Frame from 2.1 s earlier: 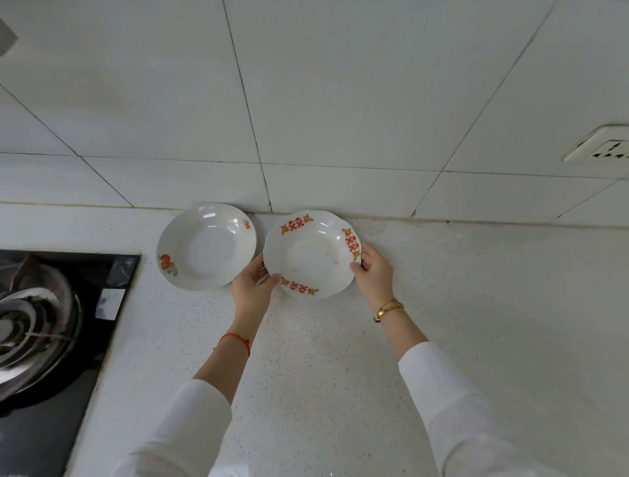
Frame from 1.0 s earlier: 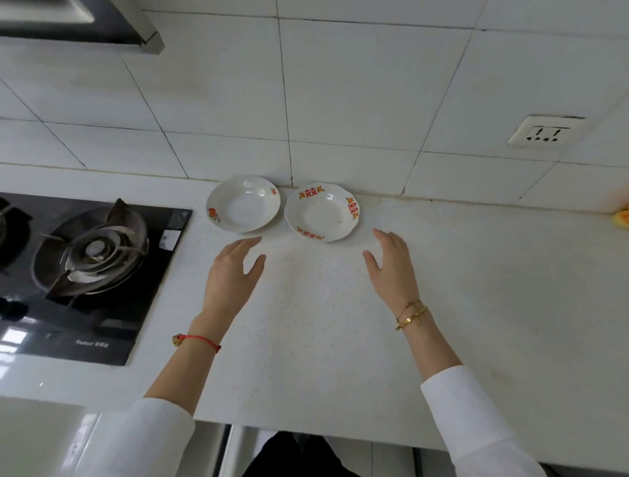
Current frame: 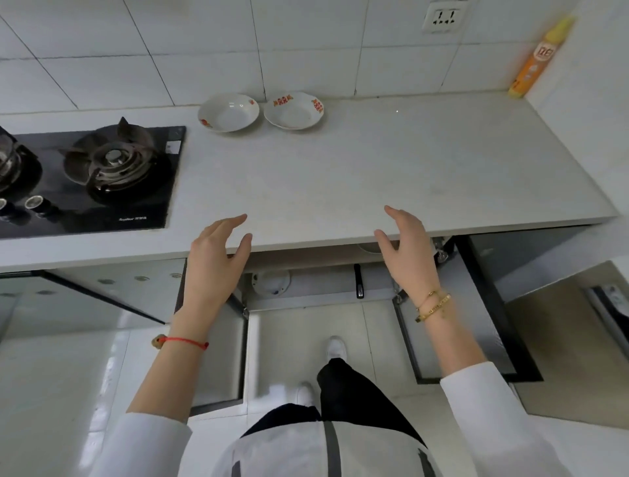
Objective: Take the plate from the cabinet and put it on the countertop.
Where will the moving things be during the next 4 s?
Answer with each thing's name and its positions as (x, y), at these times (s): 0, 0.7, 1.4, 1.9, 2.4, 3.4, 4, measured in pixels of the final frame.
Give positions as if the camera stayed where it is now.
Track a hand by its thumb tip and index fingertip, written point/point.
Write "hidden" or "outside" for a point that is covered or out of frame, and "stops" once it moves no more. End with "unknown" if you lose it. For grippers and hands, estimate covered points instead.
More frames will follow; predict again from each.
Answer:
white plate with pink flowers: (374, 247) (374, 247) (374, 247) (374, 247) (374, 247) (370, 253) (355, 283)
left hand: (247, 236)/(244, 217) (352, 294)/(345, 274) (378, 278)/(374, 265) (361, 264)/(360, 256) (356, 251)/(354, 247) (354, 264)/(350, 258) (338, 297)/(334, 288)
right hand: (378, 230)/(386, 207) (479, 287)/(483, 262) (444, 275)/(445, 261) (401, 261)/(405, 252) (394, 248)/(397, 243) (388, 262)/(389, 252) (375, 291)/(375, 281)

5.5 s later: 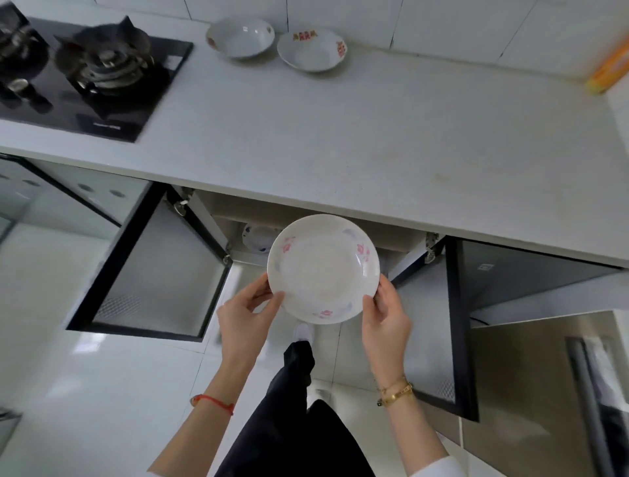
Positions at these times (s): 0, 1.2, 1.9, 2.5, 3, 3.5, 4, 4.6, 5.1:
white plate with pink flowers: (323, 269) (345, 89) (395, 38) (386, 54) stops
left hand: (282, 296)/(274, 272) (299, 101)/(300, 80) (365, 45)/(363, 34) (363, 61)/(360, 51) (361, 64)/(357, 57) (355, 40)/(347, 31) (313, 31)/(309, 16) (208, 78)/(204, 54) (68, 187)/(70, 158)
right hand: (368, 296)/(374, 271) (382, 117)/(393, 94) (425, 61)/(429, 45) (411, 69)/(412, 56) (408, 72)/(412, 61) (416, 51)/(427, 44) (409, 38)/(418, 23) (342, 72)/(353, 47) (248, 184)/(263, 153)

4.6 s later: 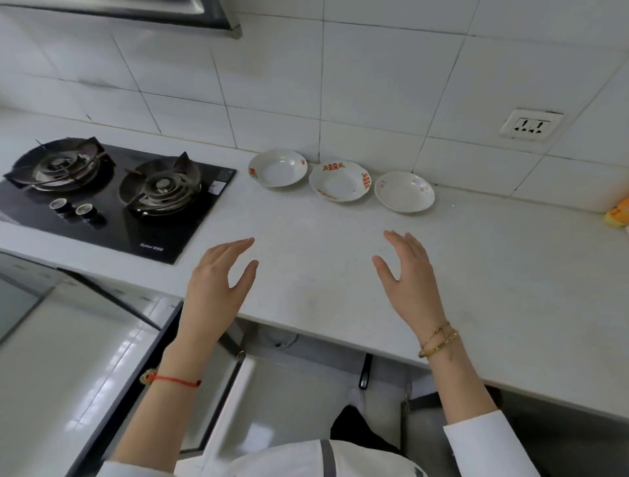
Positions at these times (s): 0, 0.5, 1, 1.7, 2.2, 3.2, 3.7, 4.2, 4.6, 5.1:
scalloped white plate with blue flowers: (279, 336) (279, 336) (279, 336) (279, 336) (279, 336) (274, 330) (275, 329) (267, 341) (260, 356) (252, 358)
left hand: (254, 265)/(252, 242) (112, 396)/(119, 361) (106, 417)/(114, 384) (190, 390)/(191, 372) (235, 356)/(235, 349) (257, 340)/(254, 336) (260, 340)/(260, 338) (251, 355)/(252, 344) (242, 372)/(242, 358) (234, 377)/(233, 364)
right hand: (376, 257)/(386, 232) (284, 384)/(300, 346) (267, 395)/(282, 357) (283, 377)/(289, 357) (284, 361)/(288, 350) (289, 332)/(293, 327) (291, 335)/(294, 327) (286, 348)/(286, 337) (281, 362)/(281, 349) (275, 363)/(276, 349)

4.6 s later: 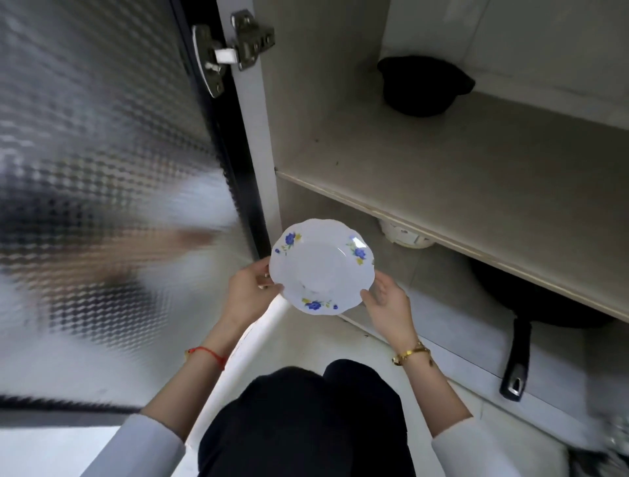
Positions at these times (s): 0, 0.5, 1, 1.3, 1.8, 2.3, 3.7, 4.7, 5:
scalloped white plate with blue flowers: (321, 267) (311, 251) (279, 38) hidden hidden hidden hidden hidden hidden
left hand: (281, 287)/(286, 257) (265, 283)/(268, 250) (189, 243)/(191, 175) unknown
right hand: (363, 292)/(365, 268) (359, 282)/(364, 256) (410, 242)/(410, 191) unknown

